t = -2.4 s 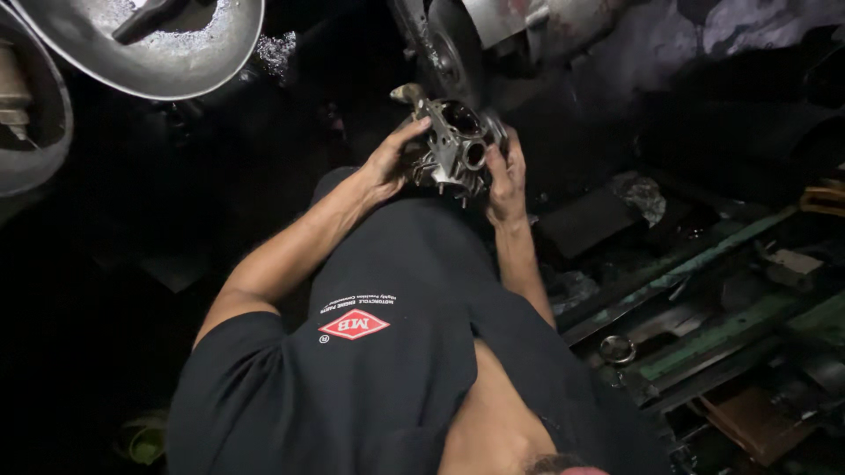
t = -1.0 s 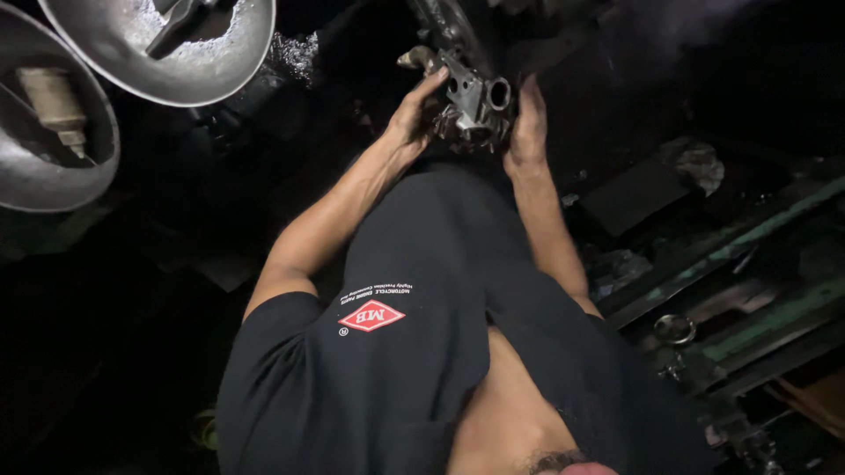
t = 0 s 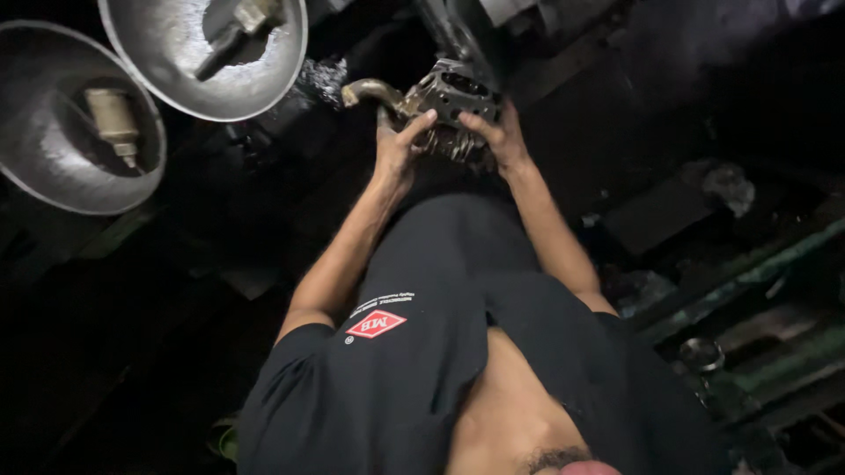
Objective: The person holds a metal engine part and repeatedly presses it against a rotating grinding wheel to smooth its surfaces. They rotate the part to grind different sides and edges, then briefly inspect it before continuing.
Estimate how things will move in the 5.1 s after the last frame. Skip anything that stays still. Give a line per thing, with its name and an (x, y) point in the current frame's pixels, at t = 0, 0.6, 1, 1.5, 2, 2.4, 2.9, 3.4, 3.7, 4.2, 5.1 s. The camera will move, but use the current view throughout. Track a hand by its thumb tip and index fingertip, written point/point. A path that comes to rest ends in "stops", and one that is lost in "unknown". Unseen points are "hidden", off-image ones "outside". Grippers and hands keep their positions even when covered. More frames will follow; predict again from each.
metal cylinder head with curved intake pipe: (450, 108) (493, 132) (524, 145) (537, 130) (531, 134) (498, 139) (549, 138) (579, 118) (549, 133) (578, 116) (535, 146)
left hand: (430, 118)/(404, 95) (480, 131)/(454, 96) (430, 118)/(437, 105) (440, 89)/(442, 83) (436, 101)/(438, 92) (408, 107)/(410, 98) (438, 108)/(454, 91) (451, 112)/(463, 100) (440, 135)/(447, 123) (443, 107)/(460, 92) (420, 124)/(430, 117)
right hand: (465, 120)/(476, 83) (519, 142)/(532, 103) (560, 154)/(543, 124) (569, 128)/(553, 102) (566, 136)/(554, 101) (532, 145)/(525, 109) (578, 170)/(589, 100) (597, 152)/(617, 70) (578, 165)/(578, 92) (593, 155)/(615, 74) (550, 179)/(566, 113)

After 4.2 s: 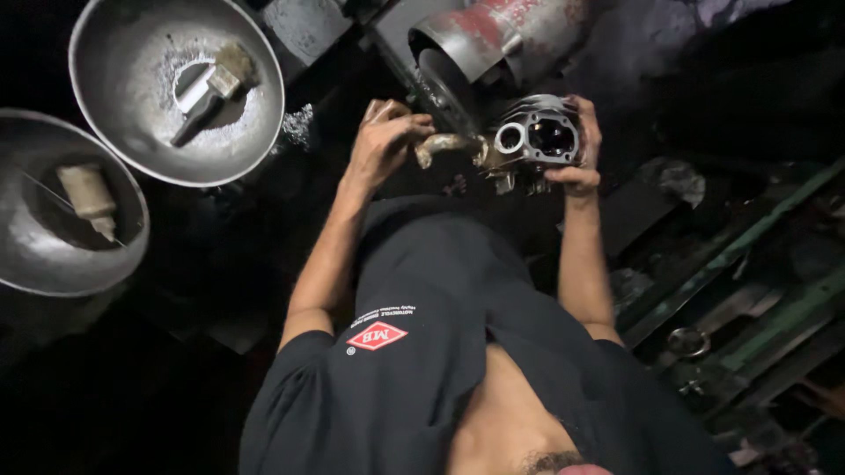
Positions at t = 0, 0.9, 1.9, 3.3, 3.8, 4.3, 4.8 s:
metal cylinder head with curved intake pipe: (535, 139) (501, 170) (528, 161) (521, 153) (515, 163) (506, 157) (501, 160)
left hand: (411, 143)/(426, 129) (392, 161)/(401, 153) (426, 130)/(424, 124) (404, 130)/(402, 120) (408, 146)/(402, 140) (402, 149)/(398, 146) (414, 134)/(406, 130)
right hand: (554, 172)/(561, 99) (519, 198)/(523, 136) (544, 191)/(568, 120) (561, 147)/(565, 114) (530, 168)/(543, 141) (539, 129)/(516, 135) (537, 128)/(513, 133)

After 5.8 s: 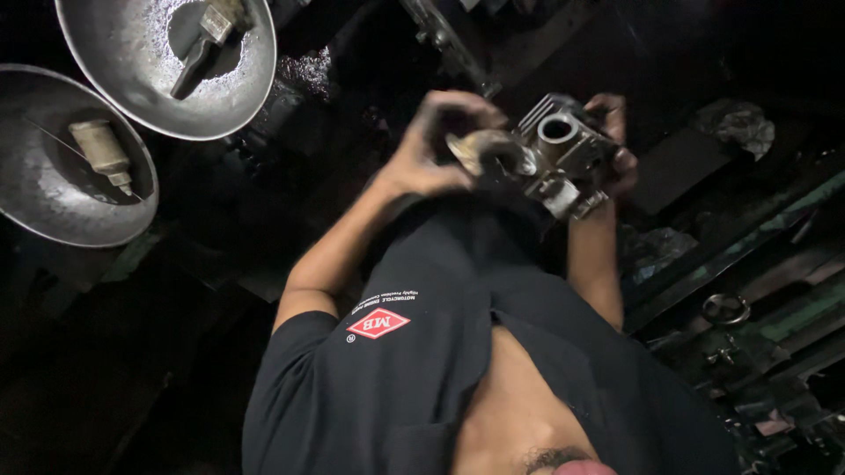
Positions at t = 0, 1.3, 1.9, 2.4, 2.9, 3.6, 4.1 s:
metal cylinder head with curved intake pipe: (561, 152) (517, 133) (491, 120) (493, 125) (463, 123) (460, 121) (458, 133)
left hand: (476, 180)/(477, 111) (505, 50)/(522, 69) (456, 47)/(485, 52) (462, 95)/(428, 53) (436, 76)/(417, 59) (435, 60)/(408, 59) (449, 65)/(438, 62)
right hand: (622, 150)/(596, 106) (525, 150)/(542, 109) (508, 122)/(515, 104) (514, 110)/(487, 107) (489, 101)/(462, 101) (490, 106)/(470, 106) (492, 128)/(468, 120)

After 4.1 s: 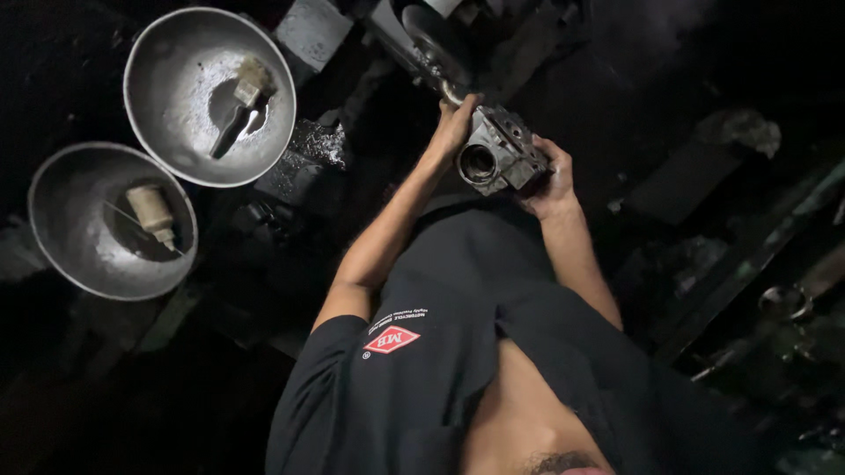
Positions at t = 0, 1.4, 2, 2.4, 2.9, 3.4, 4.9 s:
metal cylinder head with curved intake pipe: (499, 152) (543, 170) (520, 163) (534, 181) (531, 172) (524, 168) (496, 166)
left hand: (481, 84)/(466, 92) (515, 110)/(531, 114) (485, 104)/(496, 106) (517, 128)/(523, 122) (515, 112)/(526, 109) (509, 98)/(524, 103) (471, 120)/(455, 117)
right hand: (538, 136)/(510, 134) (584, 165)/(565, 158) (556, 150)/(533, 141) (565, 166)/(547, 160) (567, 150)/(550, 148) (561, 140)/(543, 141) (499, 127)/(474, 128)

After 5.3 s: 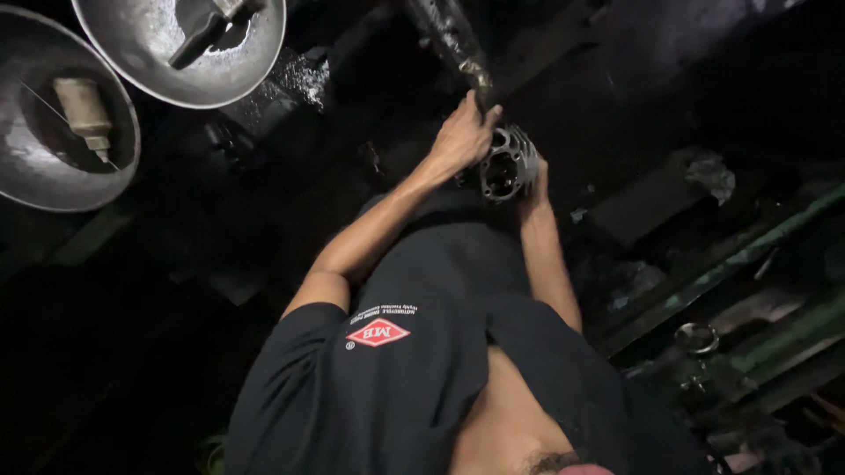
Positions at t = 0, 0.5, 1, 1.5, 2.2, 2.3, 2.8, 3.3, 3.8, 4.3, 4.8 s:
metal cylinder head with curved intake pipe: (507, 164) (506, 138) (523, 130) (525, 135) (499, 136) (496, 134) (499, 170) (482, 183) (466, 178) (470, 149) (490, 141)
left hand: (498, 109)/(485, 98) (498, 94)/(480, 77) (515, 108)/(488, 92) (489, 76)/(510, 68) (479, 58)/(510, 73) (475, 54)/(510, 69) (489, 85)/(517, 98) (492, 104)/(506, 114) (478, 112)/(487, 109) (469, 93)/(476, 81) (481, 119)/(471, 63)
right hand: (522, 134)/(497, 122) (515, 109)/(494, 112) (555, 102)/(523, 106) (561, 102)/(550, 110) (500, 76)/(515, 85) (497, 72)/(516, 85) (525, 130)/(530, 142) (521, 170)/(517, 175) (502, 179)/(498, 184) (497, 151)/(495, 155) (506, 138)/(506, 123)

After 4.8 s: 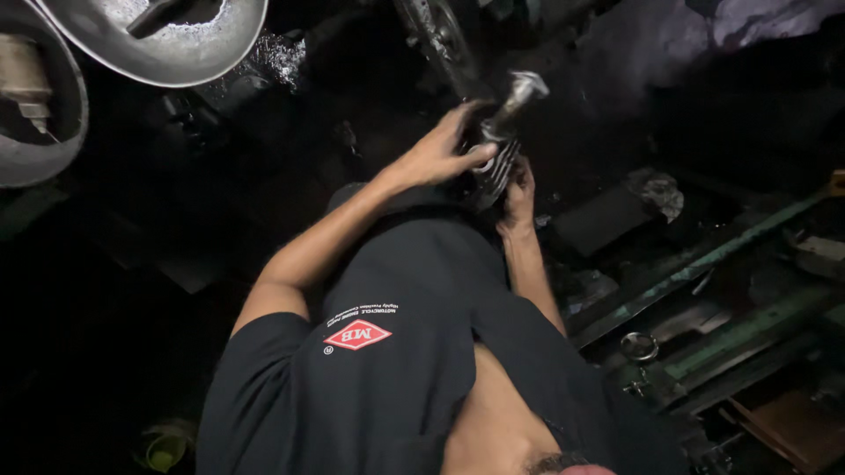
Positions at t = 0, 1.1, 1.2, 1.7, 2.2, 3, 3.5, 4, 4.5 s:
metal cylinder head with curved intake pipe: (491, 169) (427, 127) (427, 125) (400, 88) (382, 74) (381, 103) (383, 104) (388, 97) (379, 117)
left hand: (490, 154)/(483, 101) (425, 105)/(437, 82) (421, 104)/(439, 83) (402, 103)/(409, 60) (390, 123)/(381, 57) (403, 140)/(374, 90) (407, 144)/(377, 91) (405, 141)/(384, 89) (386, 155)/(381, 108)
right hand: (504, 166)/(504, 151) (490, 78)/(481, 90) (493, 82)/(483, 93) (495, 95)/(490, 107) (502, 96)/(496, 90) (485, 70)/(480, 50) (486, 65)/(478, 62) (504, 77)/(496, 65) (488, 136)/(493, 113)

